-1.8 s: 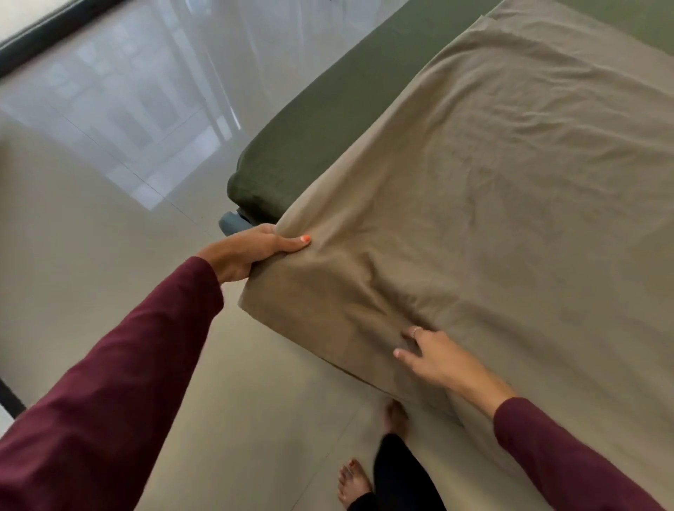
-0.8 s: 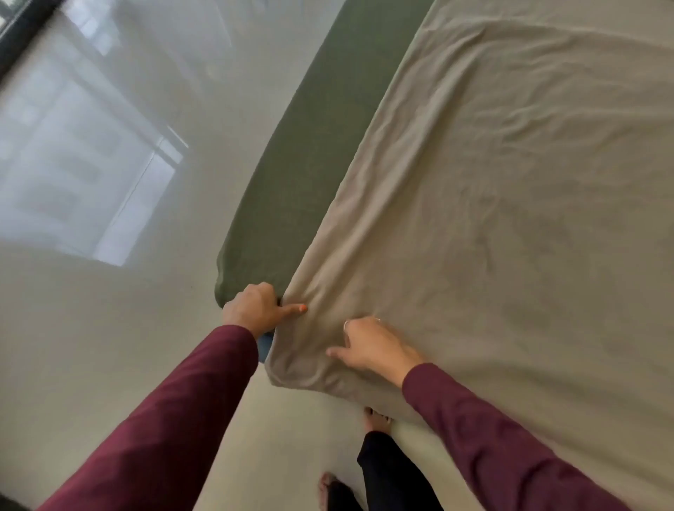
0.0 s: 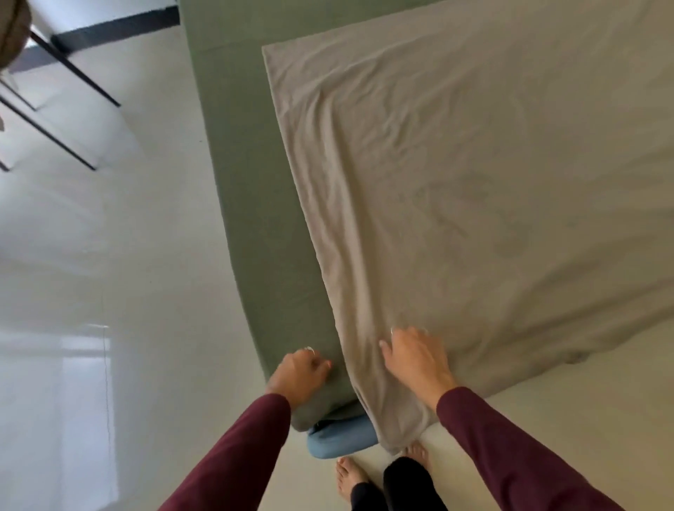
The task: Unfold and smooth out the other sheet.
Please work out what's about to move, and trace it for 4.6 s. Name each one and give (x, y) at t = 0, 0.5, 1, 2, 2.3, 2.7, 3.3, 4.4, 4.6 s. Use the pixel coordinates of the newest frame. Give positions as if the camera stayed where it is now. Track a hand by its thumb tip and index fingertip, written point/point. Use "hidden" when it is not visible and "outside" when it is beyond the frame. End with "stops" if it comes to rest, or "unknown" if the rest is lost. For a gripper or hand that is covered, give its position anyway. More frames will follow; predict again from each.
beige folded sheet: (505, 179) (467, 174) (425, 153) (427, 123) (433, 108) (412, 116) (399, 80) (414, 56) (396, 67)
left hand: (326, 362)/(321, 377) (259, 334)/(257, 342) (262, 232)/(266, 241) (247, 160)/(252, 169) (279, 113)/(274, 125) (299, 77)/(282, 84) (285, 81)/(290, 86) (293, 44)/(283, 51) (286, 49)/(271, 51)
right hand: (381, 336)/(392, 336) (331, 270)/(335, 264) (293, 256)/(299, 265) (295, 151)/(309, 162) (282, 173)/(277, 174) (308, 116)/(306, 127) (312, 112)/(312, 124) (360, 66)/(381, 71) (333, 62)/(357, 60)

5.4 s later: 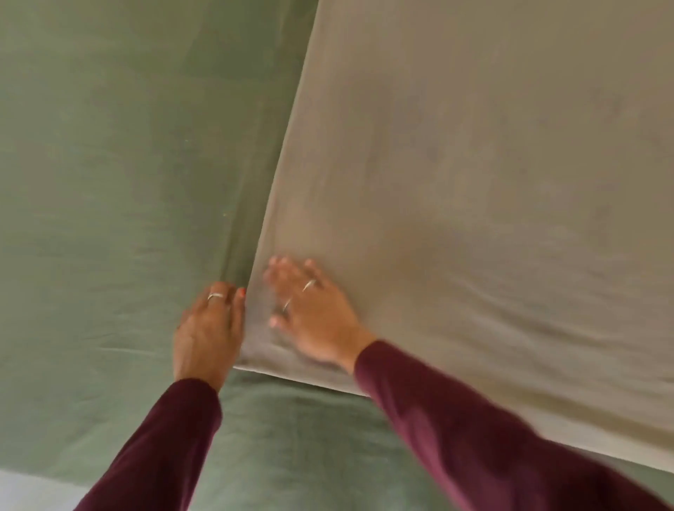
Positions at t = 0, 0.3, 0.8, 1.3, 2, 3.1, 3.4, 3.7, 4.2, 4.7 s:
beige folded sheet: (474, 200) (527, 202) (533, 223) (548, 228) (628, 227) outside outside outside outside outside
left hand: (238, 295)/(232, 305) (348, 201)/(341, 180) (398, 357)/(416, 316) (488, 248)/(485, 216) (628, 264)/(636, 234) outside outside outside outside outside
right hand: (273, 317)/(269, 273) (409, 257)/(402, 228) (454, 358)/(438, 315) (605, 218)/(598, 180) outside outside outside outside outside outside

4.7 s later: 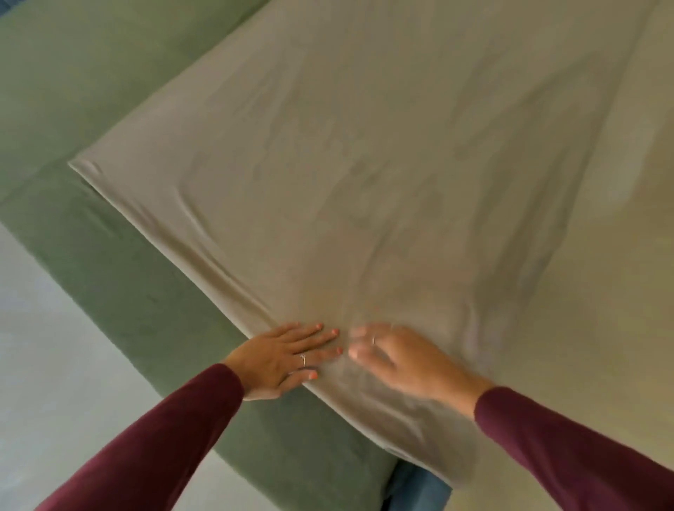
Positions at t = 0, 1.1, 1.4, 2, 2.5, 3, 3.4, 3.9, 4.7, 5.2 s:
beige folded sheet: (400, 169) (372, 143) (395, 130) (413, 123) (428, 121) (429, 113) (422, 102) (420, 97) (433, 64) (452, 28)
left hand: (318, 366)/(337, 341) (326, 196)/(303, 182) (457, 243)/(447, 219) (445, 153)/(421, 142) (495, 173)/(479, 163) (495, 173)/(477, 152) (495, 174)/(476, 152) (496, 175)/(476, 152) (465, 111)/(445, 113) (495, 36)/(468, 25)
right hand: (347, 347)/(349, 348) (354, 198)/(346, 180) (467, 215)/(470, 199) (479, 125)/(474, 114) (427, 143)/(408, 135) (499, 106)/(508, 89) (498, 91)/(489, 83) (407, 128)/(388, 122) (433, 88)/(415, 85) (590, 4)/(605, 1)

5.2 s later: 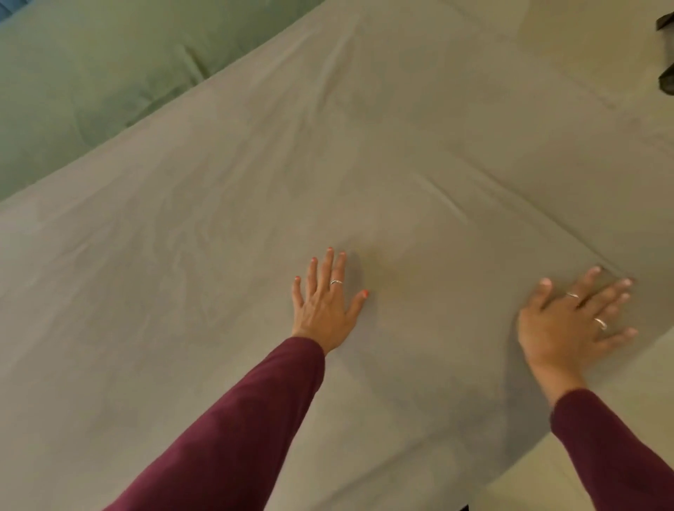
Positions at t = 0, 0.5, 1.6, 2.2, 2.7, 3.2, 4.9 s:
beige folded sheet: (305, 253) (360, 226) (401, 174) (413, 164) (419, 163) (421, 164) (402, 193)
left hand: (363, 287)/(340, 249) (386, 232)/(368, 205) (476, 201)/(414, 194) (476, 205)/(416, 193) (481, 200)/(416, 195) (478, 204)/(417, 191) (509, 243)/(499, 210)
right hand: (546, 287)/(591, 278) (505, 218)/(503, 198) outside outside outside (668, 166)/outside outside

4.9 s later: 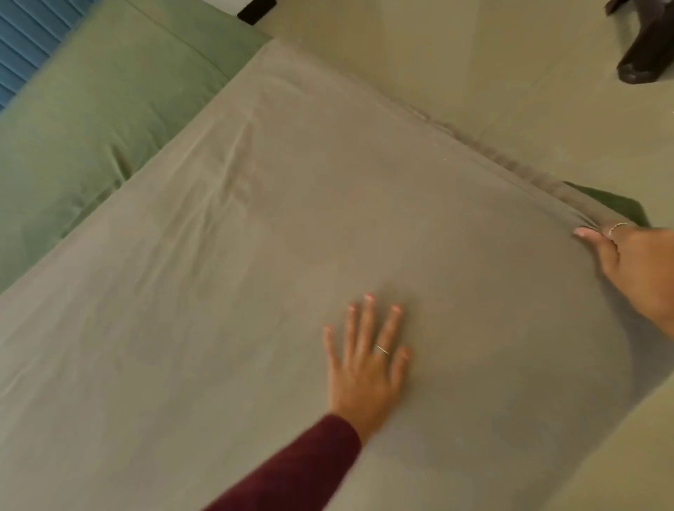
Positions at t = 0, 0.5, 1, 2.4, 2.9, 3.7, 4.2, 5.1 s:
beige folded sheet: (284, 306) (284, 325) (259, 341) (208, 275) (205, 252) (202, 247) (206, 239) (190, 258)
left hand: (407, 348)/(395, 305) (481, 417)/(468, 361) (547, 490)/(555, 445) (210, 275)/(188, 270) (219, 282)/(195, 273) (221, 282)/(197, 273) (219, 280)/(198, 274) (224, 284)/(200, 274)

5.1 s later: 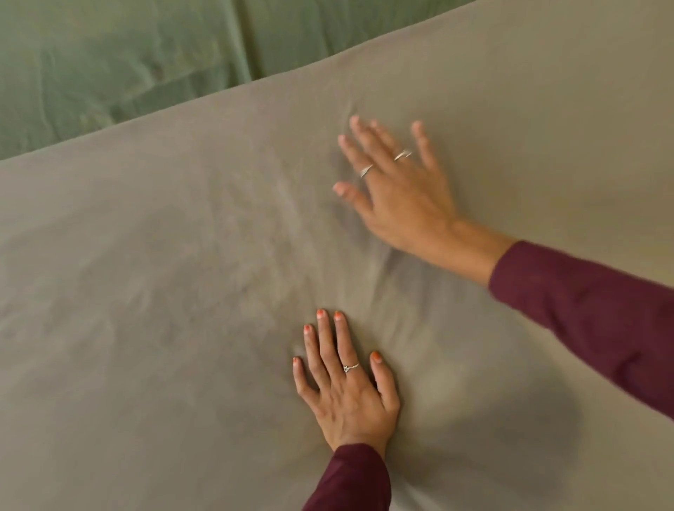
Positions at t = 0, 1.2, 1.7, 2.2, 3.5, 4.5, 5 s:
beige folded sheet: (337, 295) (267, 417) (240, 446) (176, 504) outside outside outside
left hand: (371, 357)/(335, 316) outside/(115, 488) outside outside outside outside outside
right hand: (342, 183)/(348, 137) (207, 324)/(213, 275) (136, 461)/(143, 403) outside/(114, 510) outside outside outside

